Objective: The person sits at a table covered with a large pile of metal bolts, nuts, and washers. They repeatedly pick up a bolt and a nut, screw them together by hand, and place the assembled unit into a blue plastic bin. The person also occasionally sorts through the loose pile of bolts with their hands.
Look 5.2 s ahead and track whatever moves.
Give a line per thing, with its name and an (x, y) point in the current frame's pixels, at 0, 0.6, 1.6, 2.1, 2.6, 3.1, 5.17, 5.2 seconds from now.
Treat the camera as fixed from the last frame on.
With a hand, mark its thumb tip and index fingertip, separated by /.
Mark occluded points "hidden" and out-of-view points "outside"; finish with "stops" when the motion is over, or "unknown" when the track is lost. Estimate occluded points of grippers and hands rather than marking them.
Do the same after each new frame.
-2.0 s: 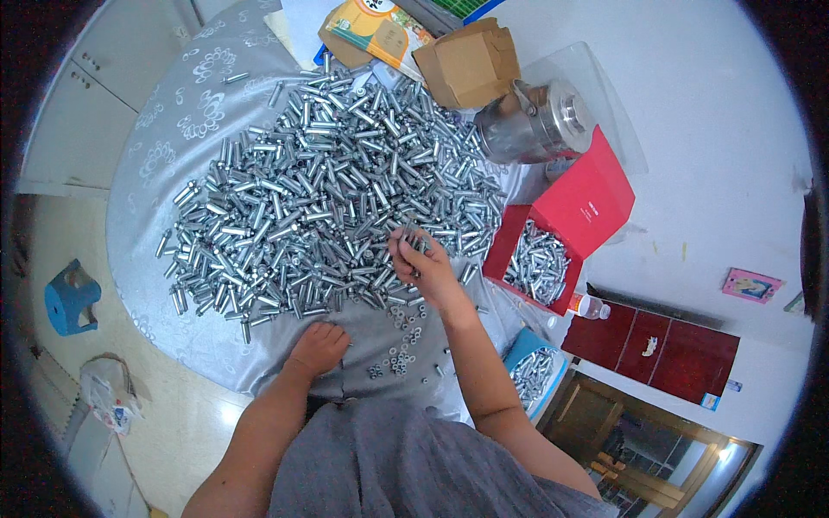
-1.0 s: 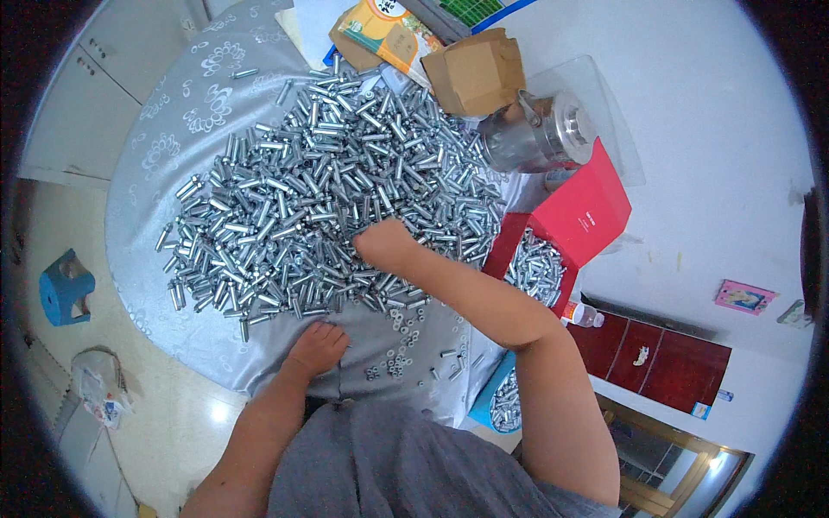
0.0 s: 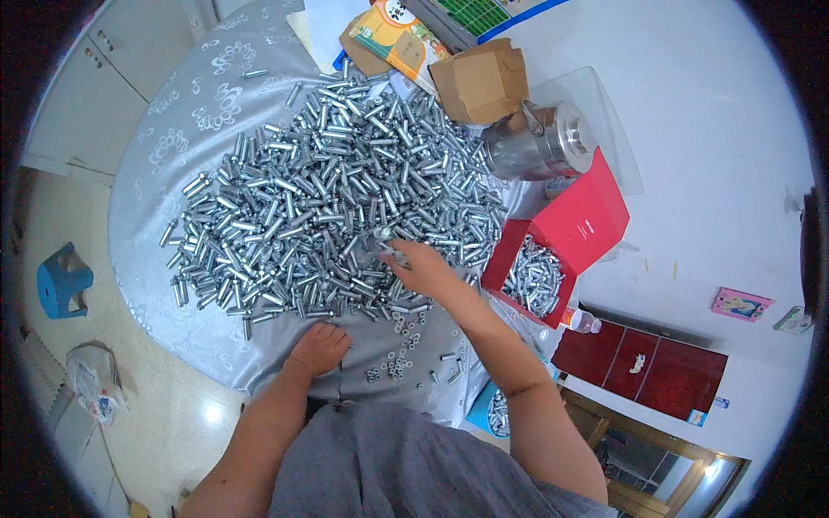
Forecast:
handful of thin steel bolts: (394, 254) (436, 269) (437, 367) stops
left hand: (341, 347)/(342, 344) (339, 347)/(341, 342) (344, 331)/(341, 325) (396, 342)/(396, 339) (323, 323)/(321, 316) (323, 337)/(324, 325) stops
right hand: (385, 257)/(392, 252) (438, 256)/(420, 252) (433, 349)/(428, 353) (443, 360)/(436, 353) (431, 331)/(428, 326) (368, 247)/(363, 240) (358, 232)/(360, 225) (358, 233)/(360, 224)

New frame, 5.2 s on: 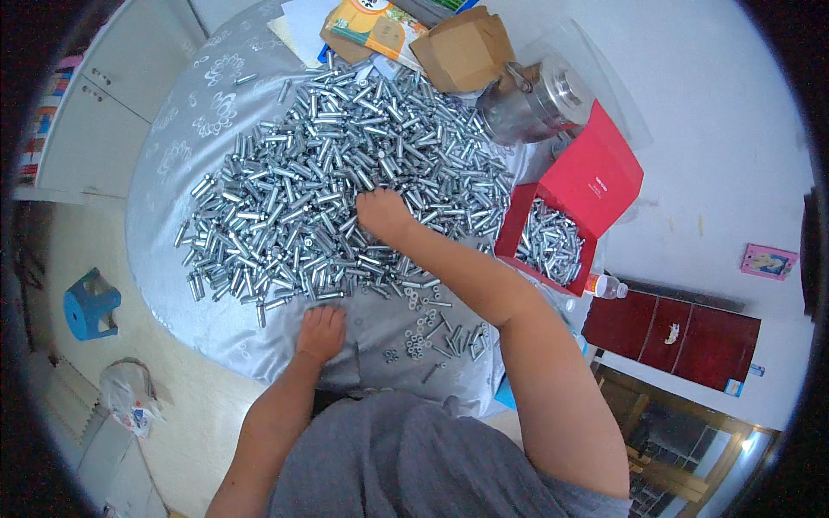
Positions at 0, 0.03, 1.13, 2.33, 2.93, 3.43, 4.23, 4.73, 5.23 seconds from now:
silver expansion bolt: hidden hidden hidden (399, 202) (404, 204) (463, 257) hidden hidden hidden
right hand: (364, 214)/(366, 207) (364, 214)/(365, 206) (384, 222)/(391, 233) (406, 210)/(404, 201) (416, 205)/(417, 208) (465, 269)/(466, 264) (398, 204)/(390, 195) (391, 204)/(393, 184) (367, 209)/(378, 202)

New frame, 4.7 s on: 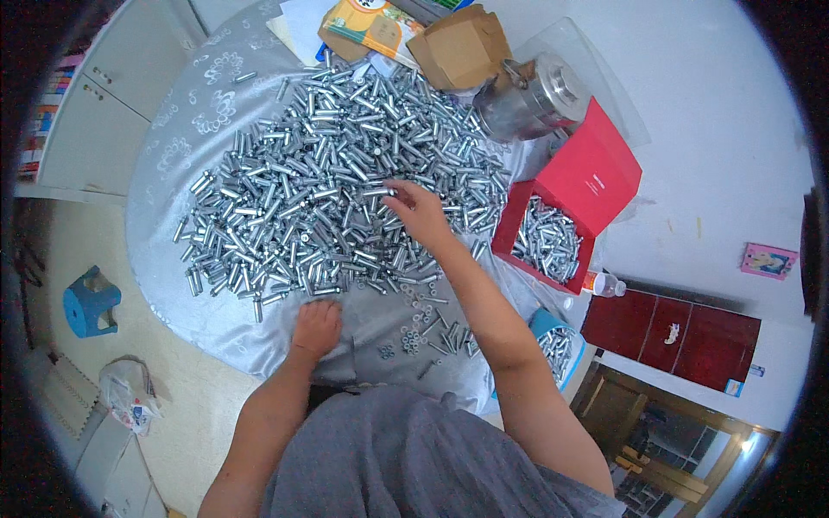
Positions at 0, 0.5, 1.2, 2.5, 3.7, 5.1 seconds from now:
left hand: (336, 319)/(336, 308) (339, 320)/(339, 308) (339, 321)/(339, 309) (340, 321)/(341, 308) (340, 320)/(340, 309) (290, 297)/(279, 297)
right hand: (388, 201)/(390, 181) (365, 206)/(376, 199) (470, 291)/(475, 285) (385, 181)/(387, 178) (395, 175)/(398, 173) (406, 193)/(404, 192)

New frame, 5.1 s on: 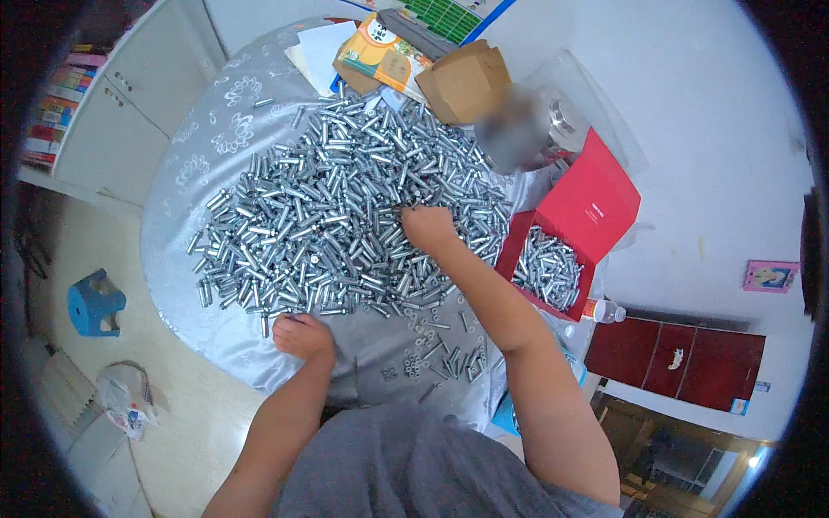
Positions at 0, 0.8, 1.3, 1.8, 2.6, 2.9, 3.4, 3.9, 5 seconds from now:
right hand: (412, 221)/(410, 220) (407, 214)/(407, 213) (407, 196)/(415, 198) (386, 150)/(379, 157) (402, 170)/(409, 170) (392, 164)/(392, 165) (385, 164)/(386, 167) (374, 168)/(386, 164) (372, 162)/(383, 158)

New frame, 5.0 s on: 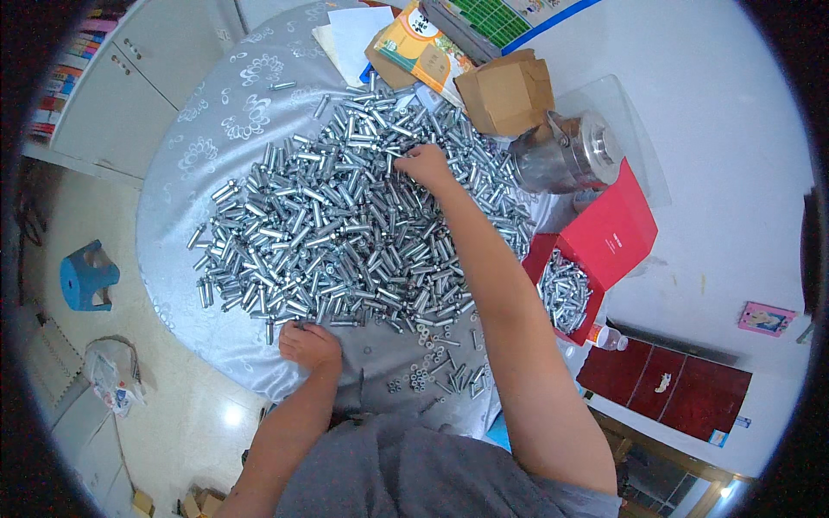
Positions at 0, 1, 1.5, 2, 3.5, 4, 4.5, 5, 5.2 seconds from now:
large pile of silver bolts: (359, 218) (359, 218) (359, 218) (359, 218) (367, 220) (370, 219) (371, 218) stops
right hand: (396, 164)/(407, 160) (424, 209)/(435, 226) (425, 232)/(428, 232) (408, 235)/(420, 229) (422, 247)/(417, 242) (451, 235)/(453, 215) (441, 198)/(446, 175) (409, 272)/(419, 249) (405, 276)/(416, 249)

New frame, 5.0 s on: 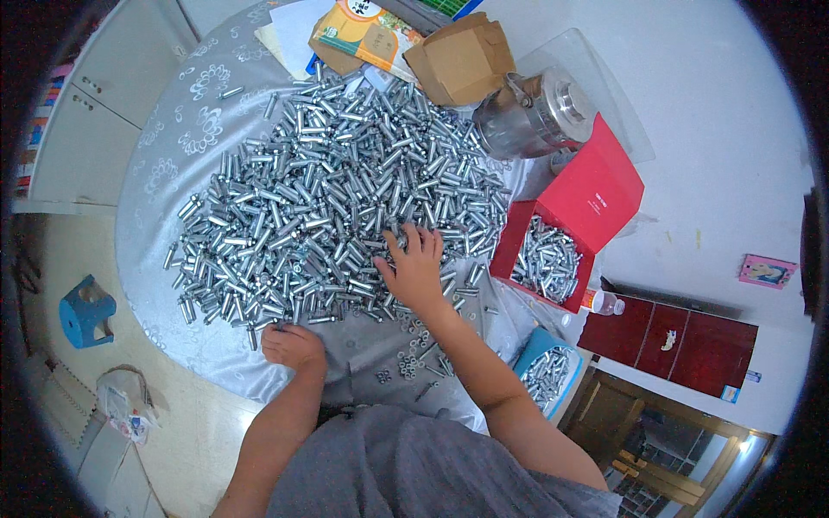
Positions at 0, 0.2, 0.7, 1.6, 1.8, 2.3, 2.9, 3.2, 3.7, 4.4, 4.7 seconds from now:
right hand: (381, 260)/(388, 235) (376, 265)/(384, 236) (355, 250)/(377, 206) (372, 243)/(390, 192) (387, 234)/(406, 184) (387, 233)/(410, 190) (362, 237)/(366, 209) (387, 229)/(391, 214) (442, 287)/(445, 277) (422, 296)/(418, 284) (393, 221)/(392, 212)

